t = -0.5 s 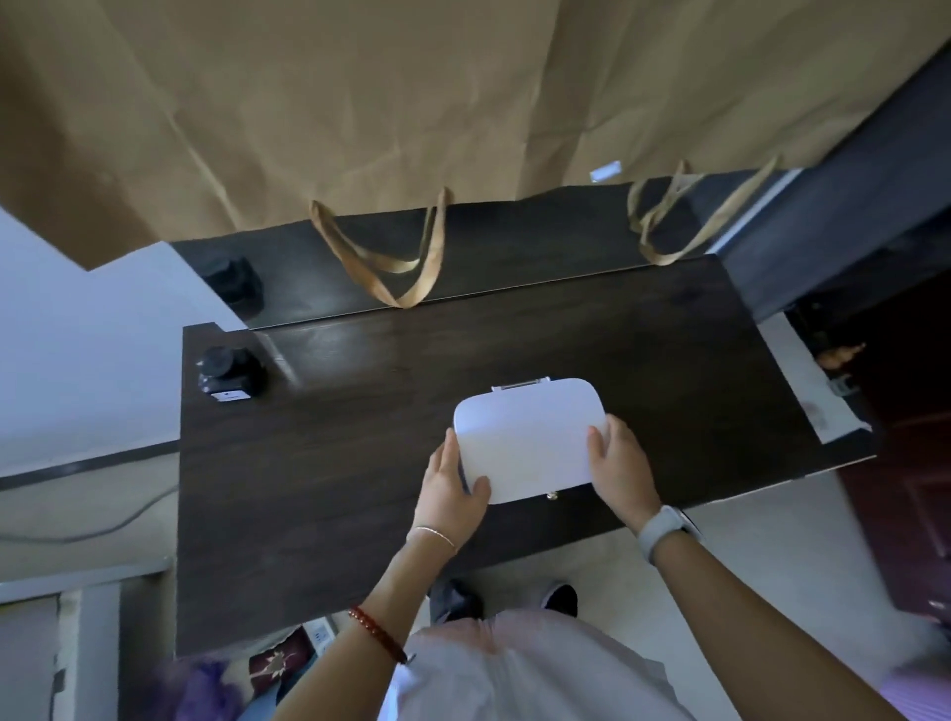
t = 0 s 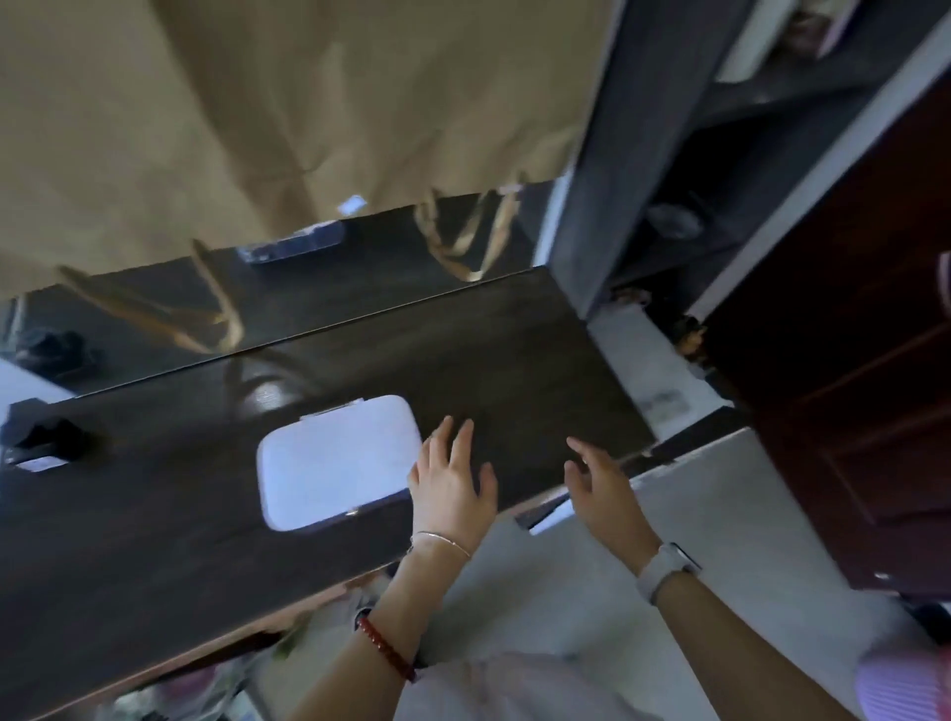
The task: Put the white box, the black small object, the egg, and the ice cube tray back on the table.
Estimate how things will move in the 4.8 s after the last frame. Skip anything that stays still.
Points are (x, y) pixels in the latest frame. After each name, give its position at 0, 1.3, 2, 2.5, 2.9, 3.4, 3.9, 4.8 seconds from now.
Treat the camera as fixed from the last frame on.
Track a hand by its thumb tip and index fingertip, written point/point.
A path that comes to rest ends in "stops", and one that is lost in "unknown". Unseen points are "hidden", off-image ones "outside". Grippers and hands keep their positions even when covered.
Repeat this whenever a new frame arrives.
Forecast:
egg-like orange gourd: (691, 342) (680, 347) (607, 353) (495, 342) (507, 323) stops
small black-capped glass bottle: (703, 367) (702, 369) (683, 339) (544, 336) (529, 315) (537, 312) stops
clear plastic compartment tray: (664, 409) (664, 409) (664, 409) (664, 409) (664, 409) (664, 409) (664, 409) (598, 357)
left hand: (485, 461)/(465, 418) (687, 352)/(681, 340) (624, 350)/(603, 345) (516, 343)/(494, 333) (516, 329)/(498, 311) (528, 341)/(488, 315) (622, 406)/(589, 379) (585, 334)/(576, 332)
right hand: (567, 467)/(567, 443) (697, 374)/(700, 366) (677, 357)/(668, 340) (548, 344)/(533, 332) (540, 324)/(521, 302) (563, 340)/(552, 302) (666, 420)/(641, 389) (630, 362)/(614, 319)

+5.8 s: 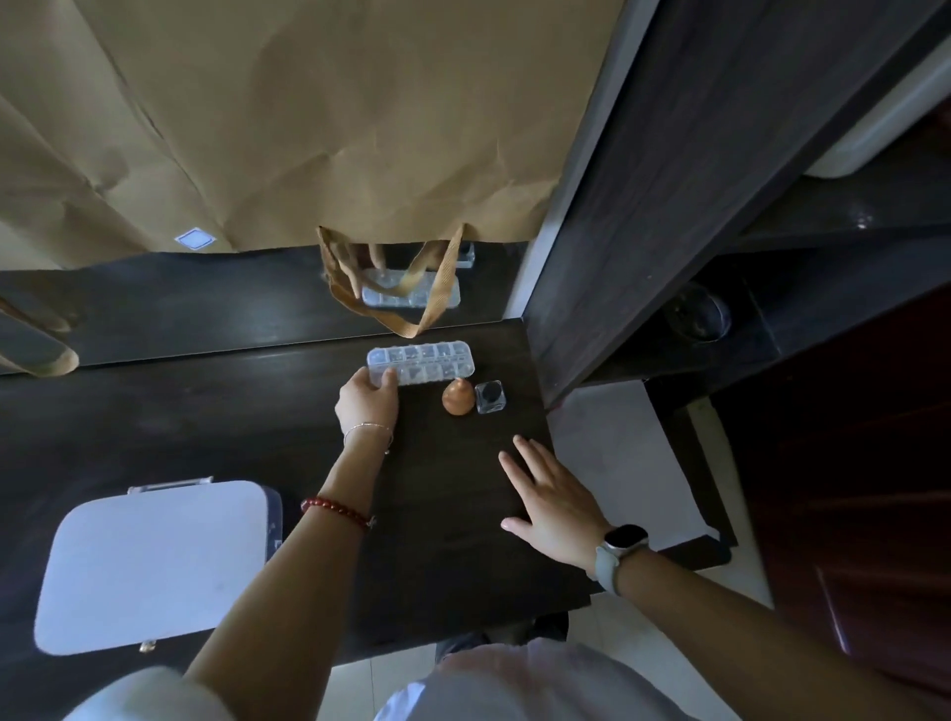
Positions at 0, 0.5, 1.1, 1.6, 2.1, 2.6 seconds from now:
egg-like orange gourd: (459, 397) (459, 397) (459, 397) (459, 397) (479, 393) (486, 392)
small black-capped glass bottle: (490, 395) (490, 395) (490, 395) (490, 395) (490, 395) (517, 390)
clear plastic compartment tray: (421, 363) (441, 358) (475, 354) stops
left hand: (386, 367)/(389, 380) (407, 370)/(393, 354) (423, 352)/(431, 353) (438, 400)/(428, 376) (496, 409)/(472, 382) (488, 410)/(477, 380)
right hand: (499, 513)/(500, 444) (500, 513)/(499, 444) (501, 515)/(500, 445) (500, 503)/(499, 444) (514, 492)/(501, 444) (510, 458)/(502, 404)

